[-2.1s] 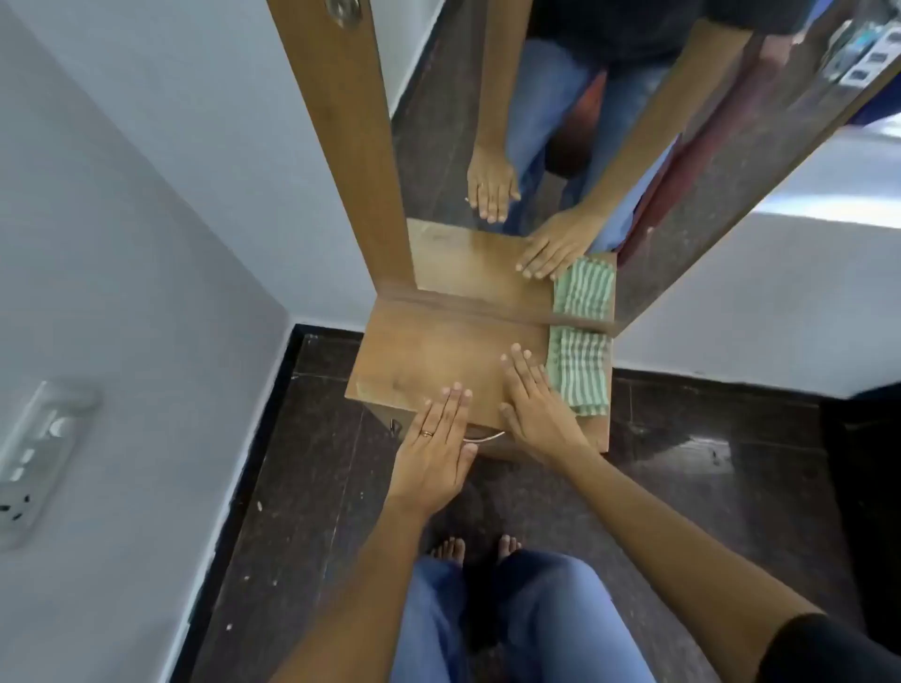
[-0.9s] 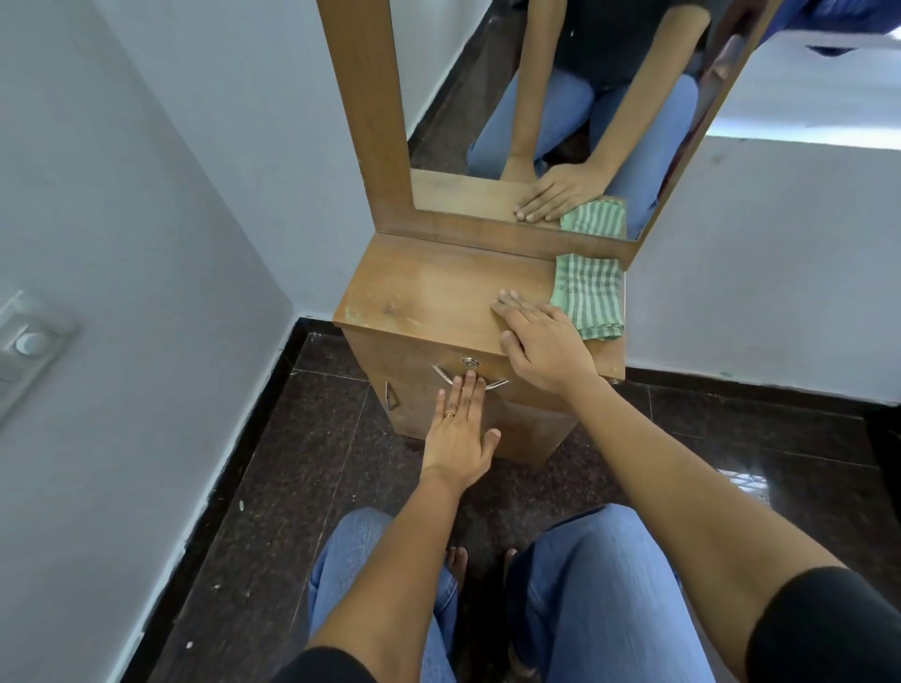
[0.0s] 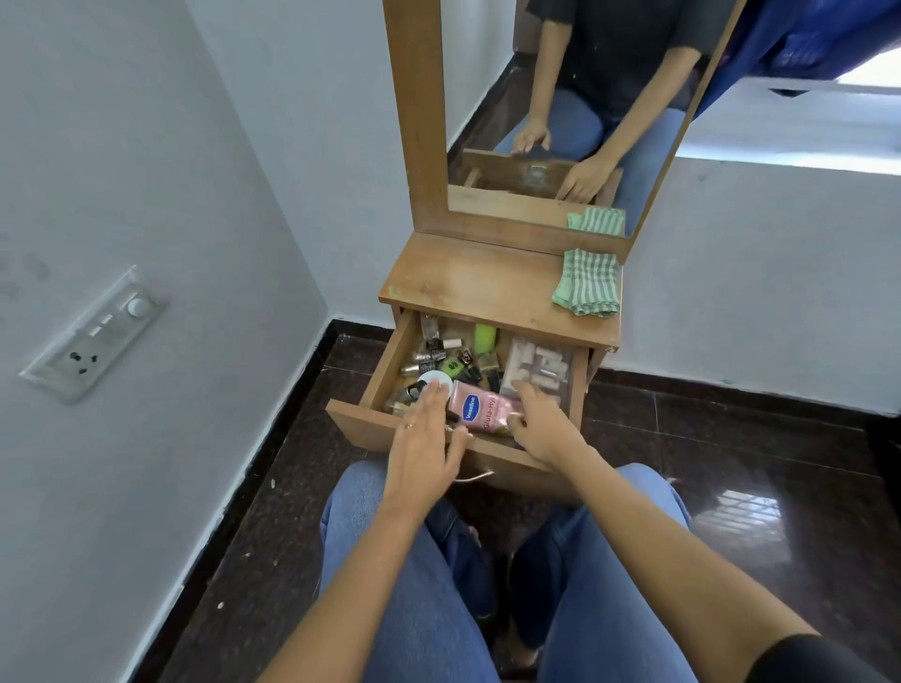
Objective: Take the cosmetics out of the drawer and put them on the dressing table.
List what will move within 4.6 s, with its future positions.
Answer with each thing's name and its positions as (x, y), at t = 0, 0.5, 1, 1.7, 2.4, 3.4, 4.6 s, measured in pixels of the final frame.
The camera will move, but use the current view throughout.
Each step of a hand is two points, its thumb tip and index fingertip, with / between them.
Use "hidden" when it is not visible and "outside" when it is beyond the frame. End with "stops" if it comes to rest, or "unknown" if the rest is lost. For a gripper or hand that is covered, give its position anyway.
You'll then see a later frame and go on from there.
wooden drawer: (476, 401) (470, 416) (475, 418) (473, 422) (470, 419) stops
pink Vaseline tube: (484, 410) (483, 435) (485, 422) (441, 206) (422, 187) stops
clear perfume bottle with pink cap: (431, 331) (431, 331) (431, 331) (431, 331) (431, 331) (422, 336) (447, 228)
left hand: (460, 421)/(442, 379) (430, 385)/(418, 351) (419, 389)/(397, 355) (416, 388)/(389, 356) (416, 388)/(389, 354) (416, 388)/(390, 357) (415, 385)/(385, 349)
right hand: (512, 414)/(513, 383) (512, 452)/(513, 423) (506, 445)/(515, 418) (433, 246)/(454, 232) (414, 230)/(441, 219) (420, 346)/(431, 338) (448, 241)/(458, 238)

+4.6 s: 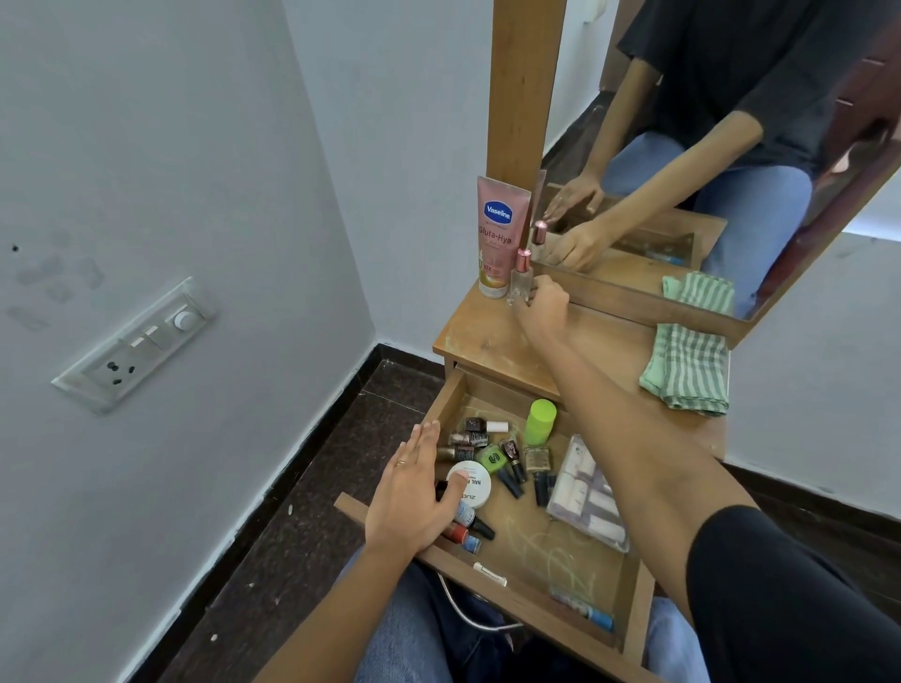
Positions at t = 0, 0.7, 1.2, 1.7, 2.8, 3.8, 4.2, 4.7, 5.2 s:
lime green cylindrical bottle: (539, 423) (540, 415) (530, 419) (527, 413) (544, 283) stops
square beige nail polish with black cap: (539, 466) (539, 466) (539, 466) (539, 466) (539, 466) (539, 466) (525, 443) (552, 343) (567, 317)
right hand: (519, 293)/(531, 290) (524, 406)/(532, 394) (531, 441)/(524, 411) (519, 422)/(520, 389) (535, 313)/(547, 302) (555, 478)/(550, 449) (527, 434)/(532, 428) (544, 338)/(560, 343) (563, 317)/(573, 314)

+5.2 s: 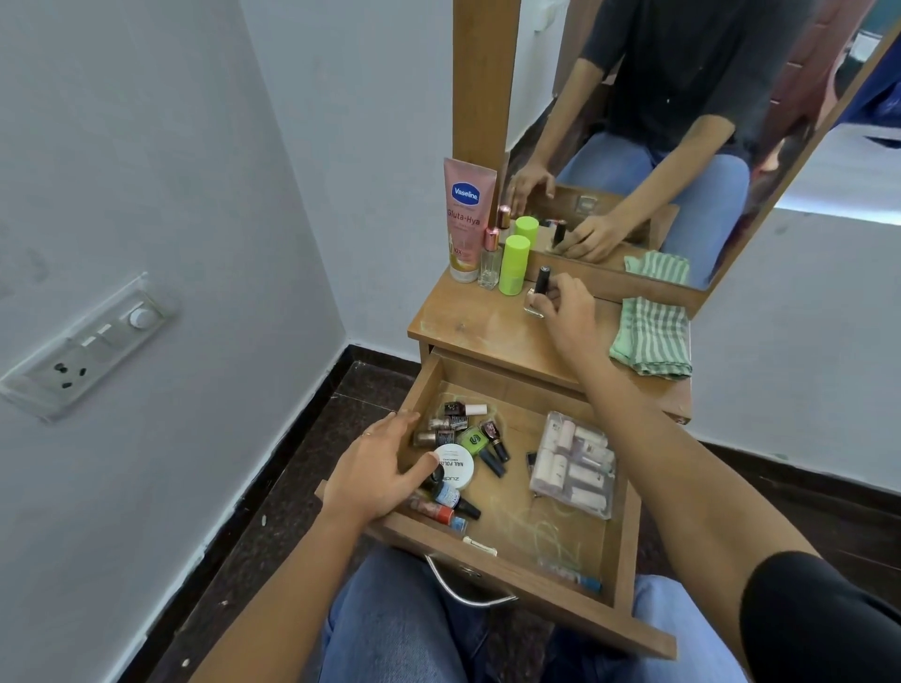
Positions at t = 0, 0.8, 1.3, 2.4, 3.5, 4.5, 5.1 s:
dark nail polish with white cap: (463, 410) (463, 410) (460, 409) (461, 291) (459, 271) stops
pinkish glitter nail polish: (448, 424) (448, 424) (448, 424) (448, 424) (448, 424) (447, 422) (447, 372)
right hand: (534, 296)/(544, 293) (553, 294)/(564, 281) (480, 409)/(474, 393) (468, 279)/(462, 272) (457, 288)/(467, 276) (456, 423)/(456, 401) (449, 365)/(447, 354)

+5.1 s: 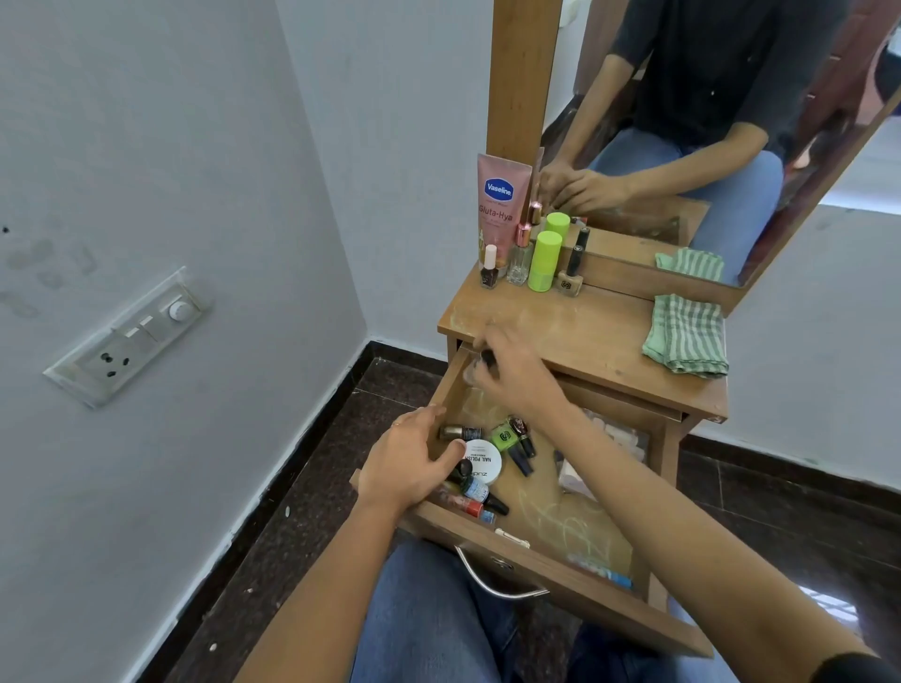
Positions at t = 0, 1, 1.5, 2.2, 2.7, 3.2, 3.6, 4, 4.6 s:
pinkish glitter nail polish: (480, 366) (505, 276) stops
bronze glitter nail polish: (462, 432) (462, 432) (462, 432) (464, 430) (514, 302) (528, 286) (524, 275) stops
right hand: (481, 360)/(478, 349) (501, 292)/(512, 281) (502, 293)/(508, 291) (470, 437)/(470, 427) (507, 303)/(513, 292) (523, 303)/(532, 290) (517, 292)/(527, 283) (505, 330)/(506, 336) (526, 434)/(532, 418)

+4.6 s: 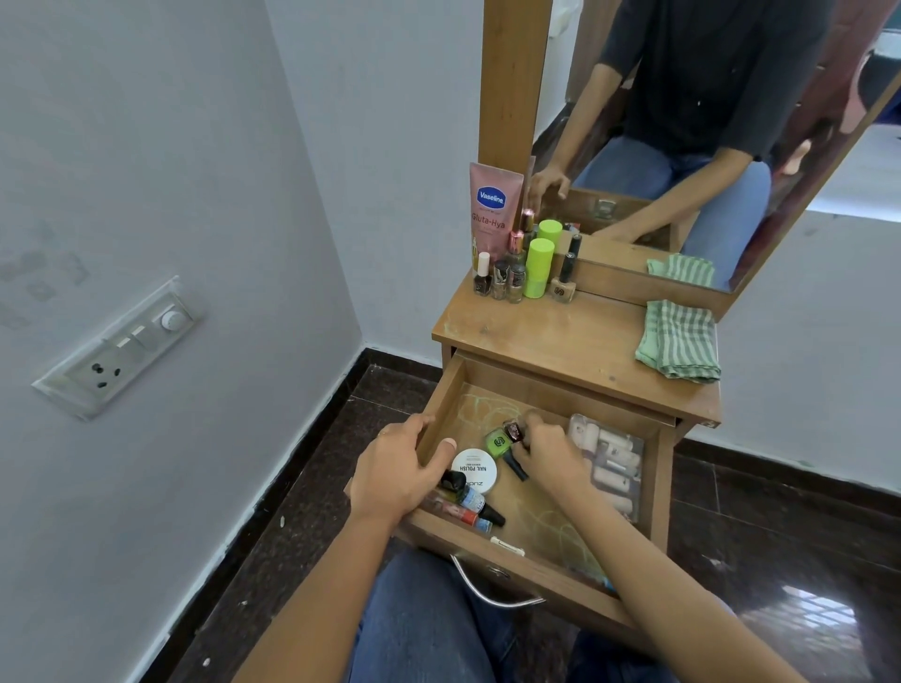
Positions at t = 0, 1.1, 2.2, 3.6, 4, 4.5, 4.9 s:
dark maroon nail polish with black cap: (515, 434) (543, 311) (530, 288) stops
green nail polish with black cap: (501, 448) (501, 448) (495, 443) (544, 324) (539, 319) (549, 292) (549, 293)
right hand: (521, 440)/(527, 425) (535, 329)/(541, 316) (509, 437)/(504, 416) (549, 309)/(545, 304) (544, 322)/(544, 306) (550, 308)/(558, 290) (565, 316)/(568, 300)

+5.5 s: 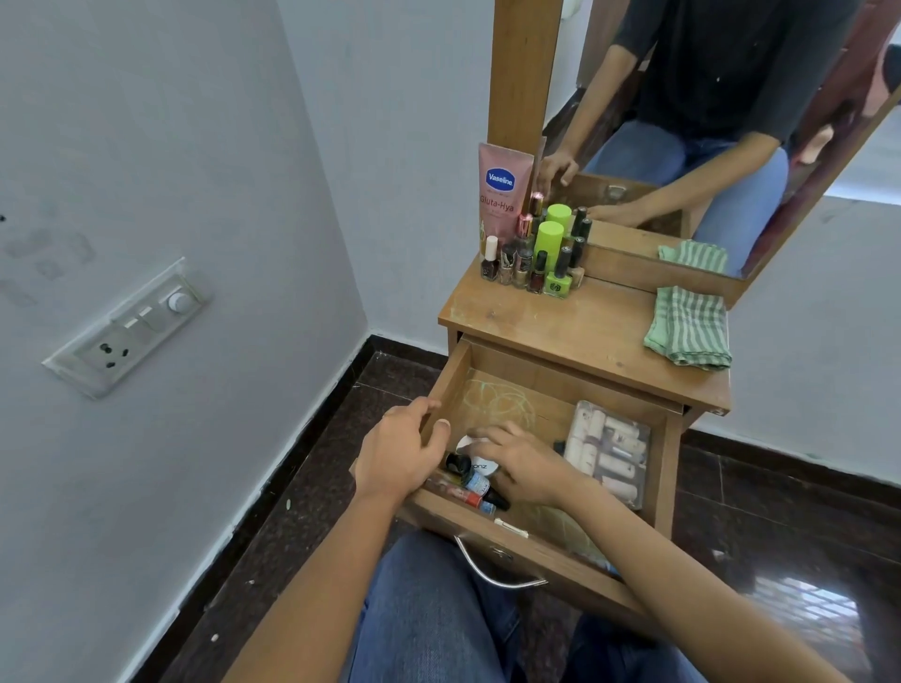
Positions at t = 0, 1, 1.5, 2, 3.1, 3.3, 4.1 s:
silver nail polish with black cap: (456, 465) (450, 466) (507, 322) (490, 289) (480, 270) stops
right hand: (506, 466)/(462, 448) (448, 473)/(456, 463) (510, 317)/(508, 307) (489, 304)/(494, 291) (486, 293)/(497, 279) (483, 294)/(491, 286) (501, 468)/(466, 432)

